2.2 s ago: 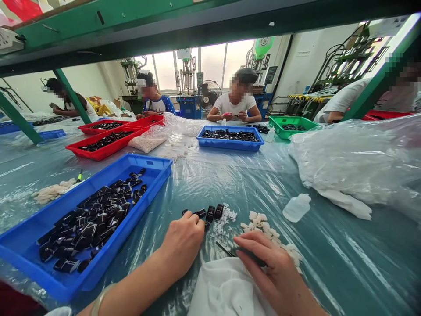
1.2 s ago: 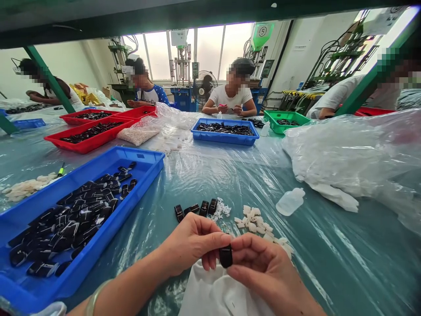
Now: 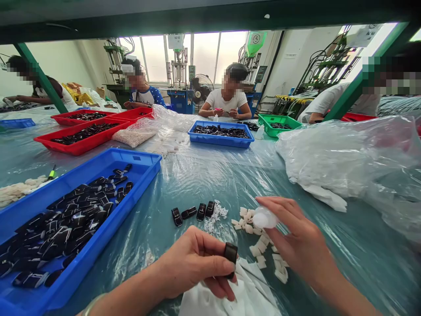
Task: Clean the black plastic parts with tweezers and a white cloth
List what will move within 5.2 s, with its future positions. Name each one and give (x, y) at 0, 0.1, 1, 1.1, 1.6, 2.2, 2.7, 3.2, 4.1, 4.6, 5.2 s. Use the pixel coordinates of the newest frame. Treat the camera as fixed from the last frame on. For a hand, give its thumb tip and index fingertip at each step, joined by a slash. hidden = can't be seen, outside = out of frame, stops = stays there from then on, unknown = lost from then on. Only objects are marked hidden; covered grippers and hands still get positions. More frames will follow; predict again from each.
black plastic key fob shell: (230, 258) (232, 261) (238, 274) (237, 274) (237, 276) (237, 277) (237, 280) (237, 280) (239, 283) stops
small translucent squeeze bottle: (265, 218) (259, 229) (252, 248) (252, 249) (254, 250) (256, 252) (257, 254) (257, 256) (257, 257) (257, 253) (259, 257)
left hand: (238, 267)/(240, 275) (238, 271)/(241, 280) (242, 284)/(242, 297) (242, 283)/(242, 297) (241, 286)/(241, 301) (241, 289)/(243, 301) (242, 289)/(243, 301) (242, 288)/(245, 303) (244, 291)/(245, 305) (244, 297)/(247, 309) (241, 294)/(246, 306)
right hand: (267, 216)/(256, 200) (267, 223)/(248, 208) (267, 236)/(243, 228) (268, 237)/(244, 228) (269, 238)/(244, 231) (270, 239)/(248, 235) (266, 244)/(246, 236) (271, 252)/(246, 239) (270, 256)/(245, 241) (266, 247)/(244, 238) (266, 250)/(246, 243)

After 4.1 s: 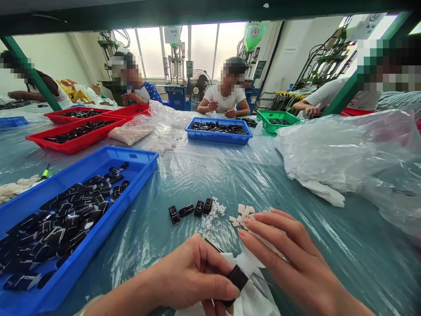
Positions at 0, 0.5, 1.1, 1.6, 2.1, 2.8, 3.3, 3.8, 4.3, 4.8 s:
black plastic key fob shell: (236, 282) (237, 284) (236, 283) (236, 280) (231, 266) (222, 248) (229, 256) (232, 266) (228, 263) (226, 262)
small translucent squeeze bottle: (254, 256) (254, 252) (257, 255) (272, 209) (281, 200) stops
off-white plastic insert: hidden hidden hidden hidden hidden hidden (240, 235) (239, 256) (235, 256) (230, 253)
left hand: (241, 290)/(242, 303) (241, 295)/(244, 307) (238, 293)/(243, 305) (243, 301)/(246, 293) (240, 284)/(243, 281) (219, 221)/(231, 252) (238, 267)/(239, 274) (238, 281)/(246, 292) (235, 279)/(244, 290) (229, 271)/(229, 290)
right hand: (268, 253)/(242, 239) (263, 244)/(241, 235) (263, 248)/(243, 240) (263, 211)/(261, 195) (267, 199)/(272, 194) (239, 220)/(235, 227) (243, 237)/(244, 240) (247, 255)/(240, 266) (246, 260)/(238, 271) (245, 258)/(232, 267)

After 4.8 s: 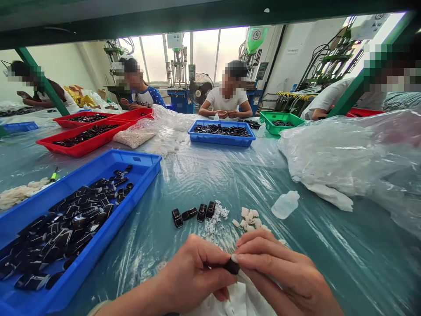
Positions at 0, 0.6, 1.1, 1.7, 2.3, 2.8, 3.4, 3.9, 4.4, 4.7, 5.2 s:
black plastic key fob shell: (230, 267) (228, 266) (222, 245) (226, 252) (231, 267) (231, 271) (231, 269) (230, 266) (228, 262) stops
tiny white plastic clip: hidden hidden hidden hidden (238, 258) (236, 263) (236, 262) (235, 259) (232, 254) stops
left hand: (233, 276)/(233, 296) (231, 277)/(221, 294) (224, 231)/(232, 256) (233, 261)/(237, 271) (230, 280)/(234, 294) (232, 283)/(233, 295) (232, 282)/(235, 294) (231, 279)/(237, 291) (227, 274)/(234, 288) stops
right hand: (249, 263)/(236, 272) (244, 261)/(235, 277) (234, 236)/(221, 231) (237, 233)/(233, 245) (241, 259)/(240, 270) (242, 260)/(238, 276) (240, 260)/(242, 270) (240, 265)/(236, 267) (239, 264)/(229, 260) (238, 260)/(227, 257) (237, 257)/(229, 264)

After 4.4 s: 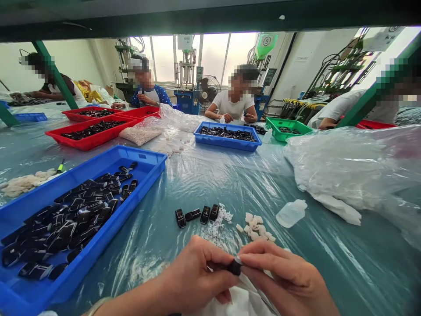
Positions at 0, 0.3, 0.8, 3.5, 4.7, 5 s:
black plastic key fob shell: (233, 267) (233, 267) (232, 267) (75, 213) hidden hidden
left hand: (231, 280)/(238, 294) (232, 281)/(239, 296) (231, 280)/(240, 295) (72, 215)/(82, 216) (176, 224)/(184, 220) (177, 222)/(186, 227)

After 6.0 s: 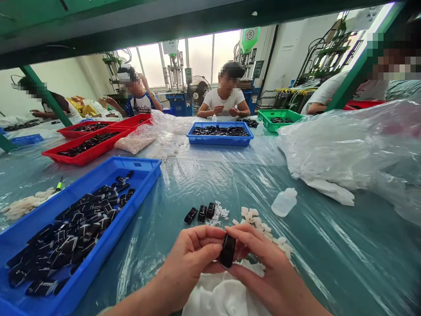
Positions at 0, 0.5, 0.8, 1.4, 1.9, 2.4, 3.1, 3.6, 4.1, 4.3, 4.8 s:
black plastic key fob shell: (228, 250) (229, 262) (225, 258) (223, 256) (219, 248) (223, 256) (229, 267) (232, 271) stops
small translucent squeeze bottle: (284, 202) (284, 202) (284, 202) (284, 202) (284, 202) (279, 200) (249, 243) (250, 248) (252, 250) stops
left hand: (230, 244)/(234, 237) (235, 258)/(233, 244) (232, 258)/(228, 239) (225, 239)/(231, 243) (228, 251)/(227, 250) (233, 267)/(233, 259) (241, 283)/(245, 284) (241, 286)/(247, 289) (241, 289)/(249, 289) (239, 287)/(248, 284) (237, 288)/(246, 287)
right hand: (235, 259)/(222, 234) (234, 259)/(214, 239) (236, 265)/(214, 236) (234, 268)/(217, 234) (276, 197)/(318, 170) (268, 204)/(268, 194) (270, 229)/(240, 223) (268, 236)/(239, 229) (268, 237)/(241, 233) stops

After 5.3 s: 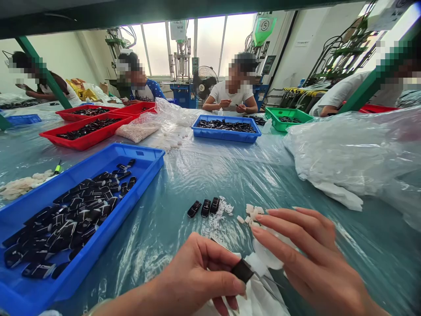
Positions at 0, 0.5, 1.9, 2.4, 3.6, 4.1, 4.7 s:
black plastic key fob shell: (242, 272) (242, 274) (243, 274) (237, 262) (236, 265) (233, 261) (231, 262)
small translucent squeeze bottle: (267, 251) (268, 253) (275, 221) (293, 200) stops
left hand: (249, 291)/(254, 291) (250, 291)/(258, 294) (253, 300)/(254, 283) (248, 281)/(250, 272) (244, 277)/(247, 266) (241, 274)/(247, 273) (235, 275)/(242, 277)
right hand: (283, 242)/(255, 236) (284, 252)/(254, 240) (272, 216)/(263, 201) (282, 196)/(281, 196) (248, 222)/(240, 226) (245, 256)/(240, 266) (244, 258)/(235, 265)

